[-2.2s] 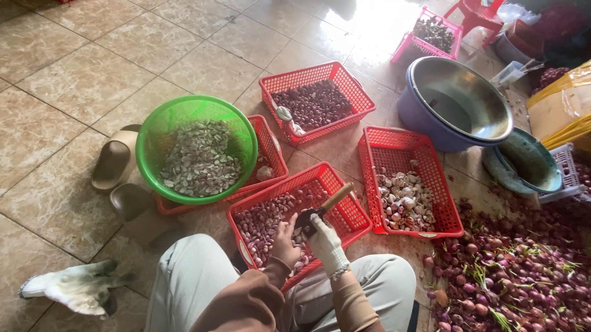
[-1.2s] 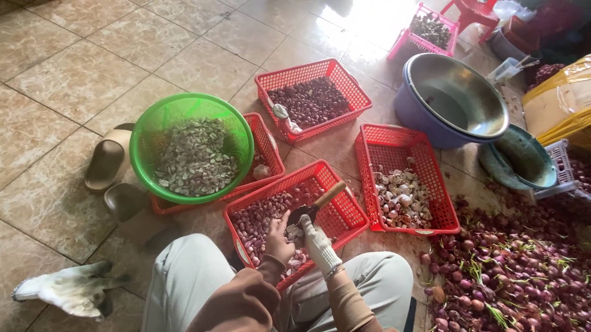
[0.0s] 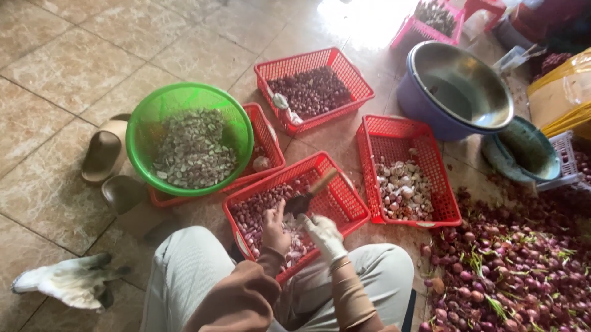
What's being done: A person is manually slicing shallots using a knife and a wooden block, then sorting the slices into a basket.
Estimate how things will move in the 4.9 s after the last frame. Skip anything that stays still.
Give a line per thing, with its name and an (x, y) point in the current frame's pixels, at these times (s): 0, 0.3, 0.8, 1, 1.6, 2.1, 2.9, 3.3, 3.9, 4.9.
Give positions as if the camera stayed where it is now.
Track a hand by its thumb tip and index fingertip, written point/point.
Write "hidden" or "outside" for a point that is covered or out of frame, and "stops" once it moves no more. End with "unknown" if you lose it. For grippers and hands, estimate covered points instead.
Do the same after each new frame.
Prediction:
knife with dark blade and wooden handle: (308, 195) (298, 188) (325, 205) (320, 203) (324, 203) (299, 191) (311, 195) (323, 205) (322, 205) (300, 190)
left hand: (284, 233)/(284, 201) (279, 226)/(274, 199) (299, 240)/(298, 209) (295, 240)/(297, 207) (294, 239)/(297, 205) (280, 229)/(277, 201) (294, 233)/(288, 204) (295, 238)/(297, 207) (296, 239)/(298, 208) (283, 228)/(279, 199)
right hand: (303, 218)/(301, 227) (324, 230)/(326, 228) (310, 221)/(305, 208) (312, 224)/(312, 210) (317, 212)/(315, 212) (319, 221)/(322, 218) (317, 216)/(318, 215) (318, 209)/(316, 212) (315, 226)/(318, 209) (342, 213)/(348, 214)

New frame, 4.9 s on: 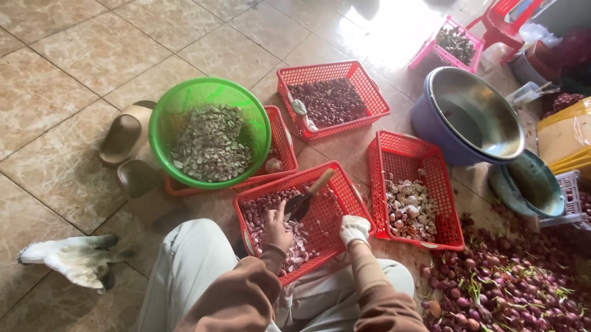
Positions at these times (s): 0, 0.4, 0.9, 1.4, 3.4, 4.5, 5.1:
knife with dark blade and wooden handle: (307, 195) (326, 209) (321, 207) (323, 208) (308, 202) (316, 203) (321, 210)
left hand: (286, 231)/(286, 201) (295, 244)/(301, 209) (292, 240)/(298, 208) (291, 240)/(299, 209) (282, 234)/(285, 205) (286, 235)/(292, 205) (285, 241)/(296, 210)
right hand: (344, 223)/(350, 224) (315, 220)/(311, 216) (316, 210)/(307, 223) (311, 229)/(314, 220) (305, 220)/(307, 208) (307, 213)/(298, 220) (311, 218)/(303, 227)

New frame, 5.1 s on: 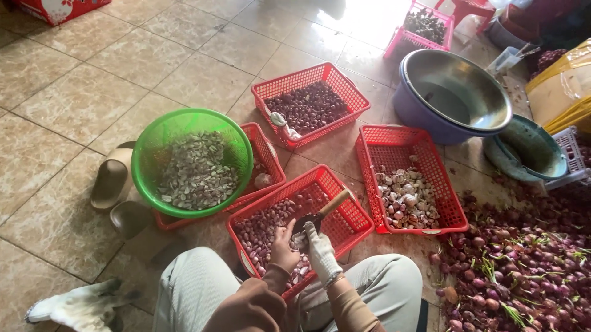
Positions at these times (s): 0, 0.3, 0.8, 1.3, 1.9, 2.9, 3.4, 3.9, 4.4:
knife with dark blade and wooden handle: (319, 216) (303, 208) (300, 206) (314, 215) (318, 215) (298, 203) (293, 199) (294, 200) (312, 212)
left hand: (290, 252)/(295, 220) (284, 246)/(282, 215) (287, 247)/(278, 216) (295, 253)/(293, 219) (289, 251)/(294, 219) (281, 246)/(276, 214) (281, 245)/(271, 213) (281, 244)/(272, 214) (289, 250)/(288, 218)
right hand: (311, 225)/(305, 236) (299, 236)/(305, 236) (337, 209)/(338, 214) (315, 207)/(309, 218) (312, 222)/(307, 233) (317, 225)/(320, 219) (320, 197)/(320, 199) (321, 202)/(322, 204) (319, 219)/(304, 217)

